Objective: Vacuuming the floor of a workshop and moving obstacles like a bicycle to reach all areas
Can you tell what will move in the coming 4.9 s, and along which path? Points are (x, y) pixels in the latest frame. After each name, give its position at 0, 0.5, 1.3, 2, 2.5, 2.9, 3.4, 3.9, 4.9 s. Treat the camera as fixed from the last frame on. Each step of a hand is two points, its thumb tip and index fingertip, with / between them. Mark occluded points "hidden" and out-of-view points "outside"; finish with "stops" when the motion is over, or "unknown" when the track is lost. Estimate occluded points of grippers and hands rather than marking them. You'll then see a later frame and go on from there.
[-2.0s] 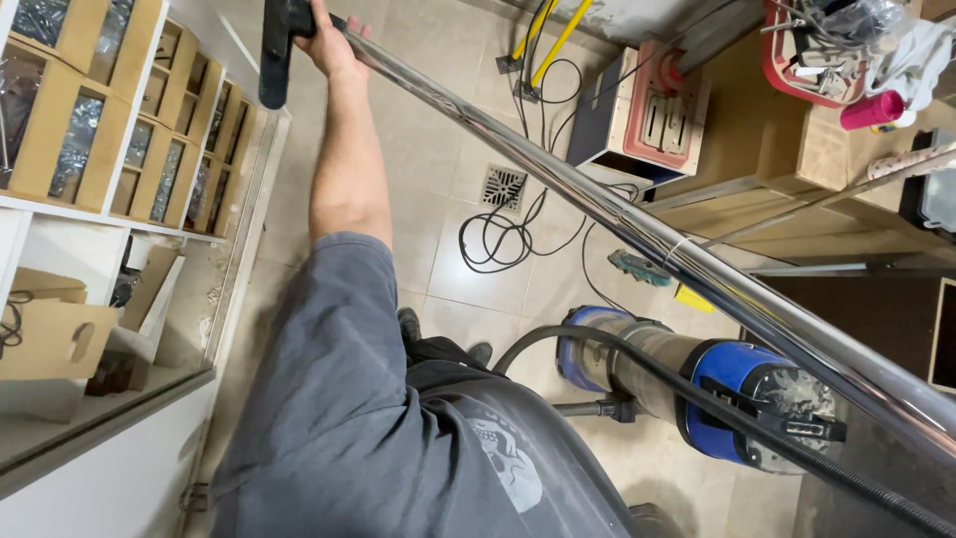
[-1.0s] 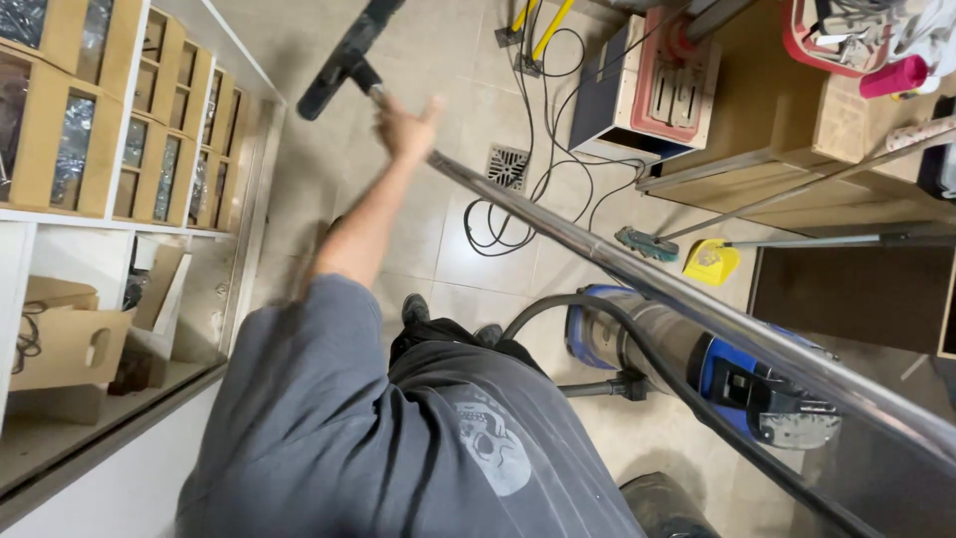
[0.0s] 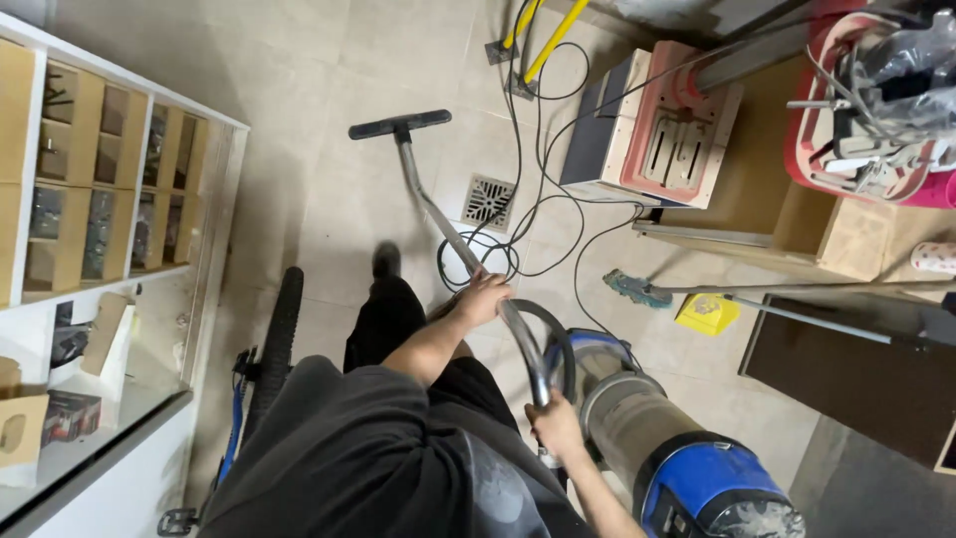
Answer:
chrome vacuum wand with black floor nozzle and hose: (471, 266) (412, 122) (326, 104) (471, 301) (454, 151) (449, 136) (493, 302) (496, 392) (673, 448)
left hand: (505, 299)/(507, 299) (460, 185)/(462, 181) (413, 178)/(414, 168) (557, 340)/(561, 332) (497, 193)/(501, 185) (478, 196)/(488, 180) (509, 350)/(517, 343) (510, 440)/(514, 437) (612, 399)/(616, 384)
right hand: (522, 408)/(533, 408) (470, 257)/(490, 259) (430, 231)/(450, 229) (634, 433)/(634, 420) (493, 269)/(506, 275) (460, 253)/(471, 262) (511, 452)/(517, 457) outside (734, 475)/(727, 462)

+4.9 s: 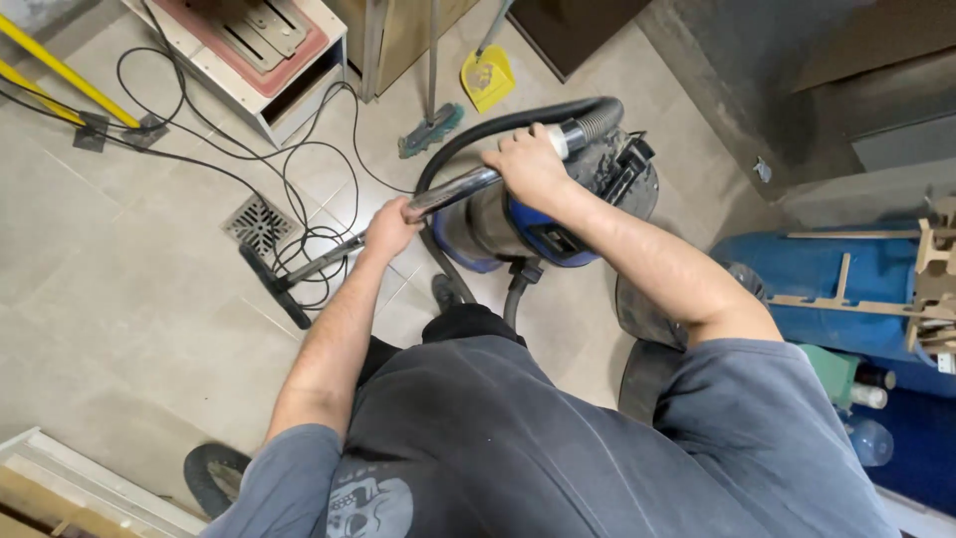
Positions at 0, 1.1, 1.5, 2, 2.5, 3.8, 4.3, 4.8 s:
chrome vacuum wand with black floor nozzle and hose: (411, 211) (513, 224) (506, 345) (507, 449) stops
blue bicycle: (221, 478) (221, 478) (221, 478) (221, 478) (221, 478) outside outside outside
left hand: (423, 226)/(411, 214) (462, 276)/(448, 258) (412, 388)/(393, 384) (455, 465)/(446, 467) (585, 534)/outside outside outside/(534, 533) (615, 531)/(614, 518)
right hand: (500, 161)/(489, 160) (573, 229)/(580, 181) (567, 222)/(559, 155) unknown

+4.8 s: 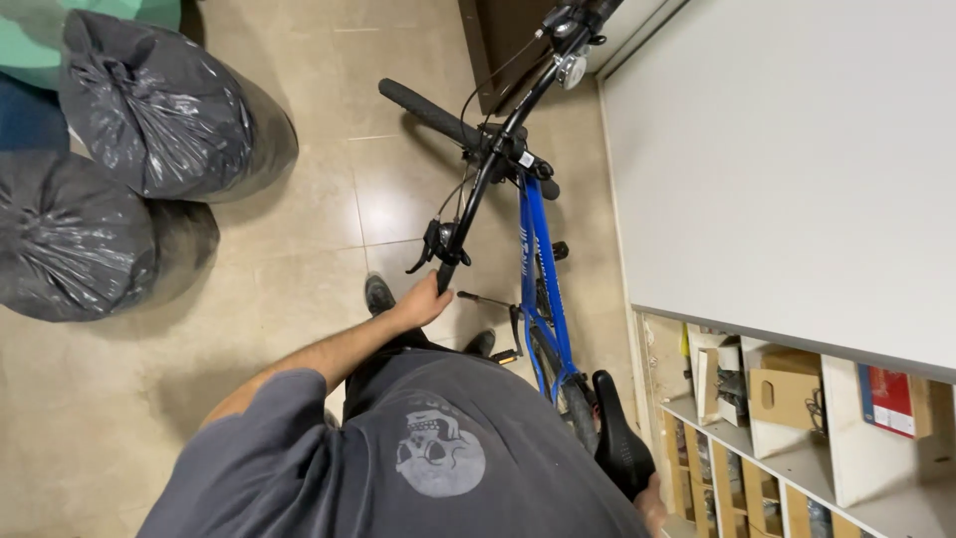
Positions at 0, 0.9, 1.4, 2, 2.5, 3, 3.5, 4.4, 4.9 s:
blue bicycle: (538, 262) outside outside outside outside outside outside hidden hidden
left hand: (450, 289)/(439, 285) outside outside outside outside unknown

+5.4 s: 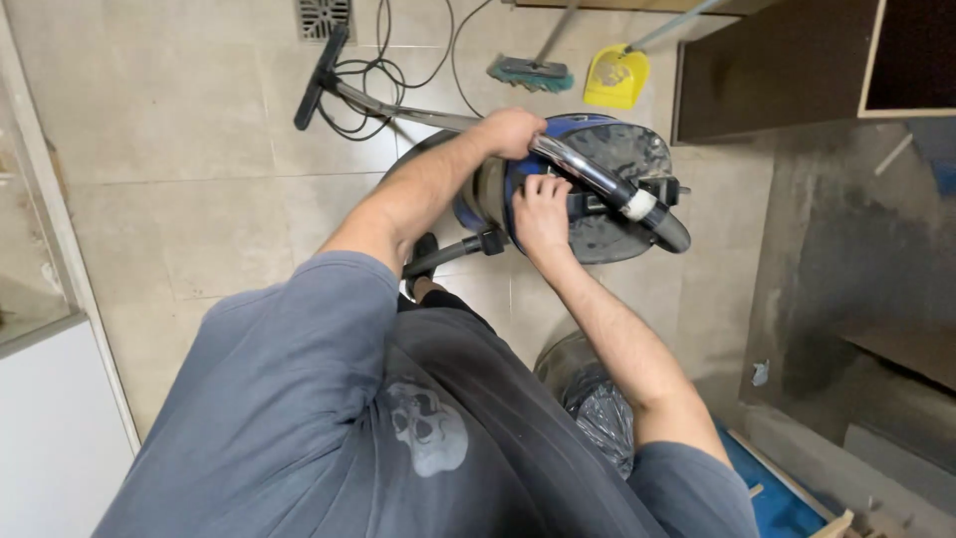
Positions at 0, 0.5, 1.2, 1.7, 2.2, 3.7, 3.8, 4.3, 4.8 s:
chrome vacuum wand with black floor nozzle and hose: (471, 127) (490, 87) (435, 68) (143, 96) (50, 129) outside outside outside outside
left hand: (533, 149)/(539, 139) (530, 87)/(545, 87) (433, 68)/(430, 61) (189, 86)/(164, 81) (61, 105)/(63, 101) outside outside outside outside
right hand: (520, 197)/(527, 189) (495, 181)/(507, 156) (591, 117)/outside (204, 75)/(204, 38) (25, 56)/(26, 29) outside outside outside outside

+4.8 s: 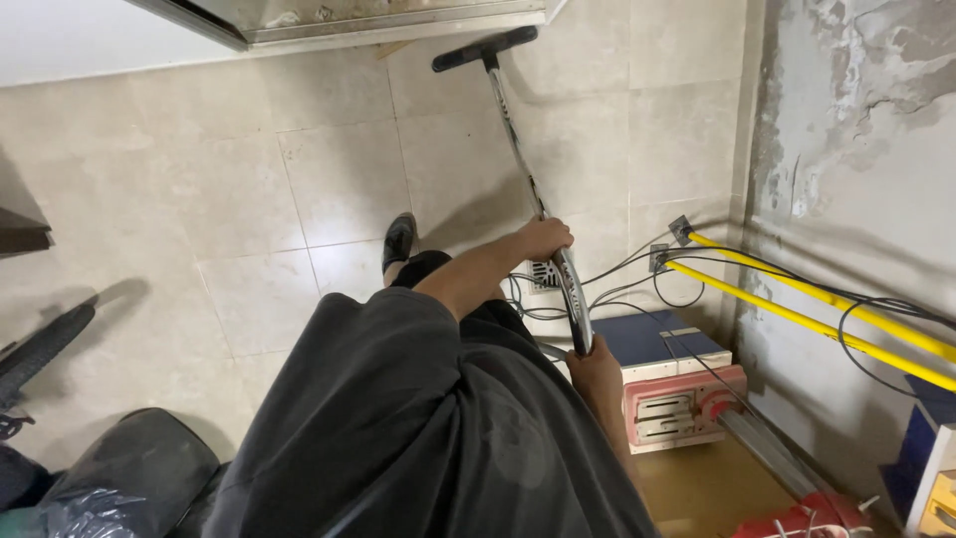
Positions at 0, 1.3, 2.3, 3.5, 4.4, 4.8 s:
chrome vacuum wand with black floor nozzle and hose: (538, 202) (327, 193) (553, 192) (577, 303) (637, 119) (604, 188)
left hand: (559, 250)/(560, 250) (383, 216)/(388, 204) (580, 235)/(588, 231) (571, 344)/(574, 352) (607, 167)/(617, 160) (585, 235)/(591, 237)
right hand: (568, 355)/(584, 352) (417, 289)/(428, 275) (589, 339)/(603, 333) (578, 464)/(584, 461) (605, 235)/(612, 238) (574, 326)/(579, 324)

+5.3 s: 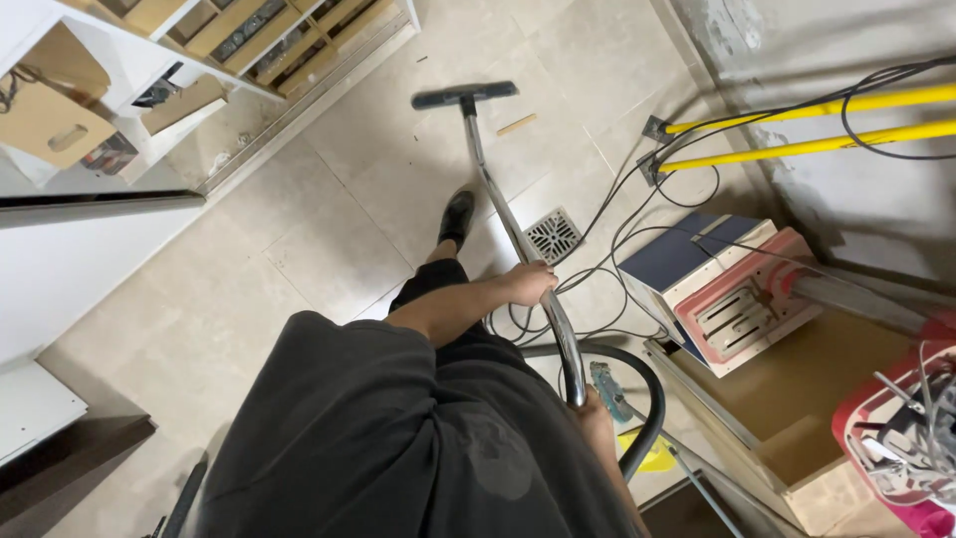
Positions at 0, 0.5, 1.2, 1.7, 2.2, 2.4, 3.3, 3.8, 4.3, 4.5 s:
chrome vacuum wand with black floor nozzle and hose: (520, 247) (506, 213) (531, 243) (462, 353) (417, 420) (430, 326) (341, 399) (327, 534) (255, 410) (232, 417)
left hand: (541, 295)/(545, 295) (521, 248)/(525, 250) (535, 278)/(544, 272) (441, 411)/(449, 412) (399, 485)/(405, 486) (428, 365)/(435, 365) (345, 441)/(355, 438) outside (287, 425)/(286, 425) (263, 435)/(261, 436)
right hand: (562, 406)/(572, 408) (526, 360)/(536, 349) (517, 370)/(528, 365) (398, 534)/(406, 527) outside (360, 475)/(384, 468) outside/(340, 534) outside (255, 534)/(274, 515) outside/(256, 524)

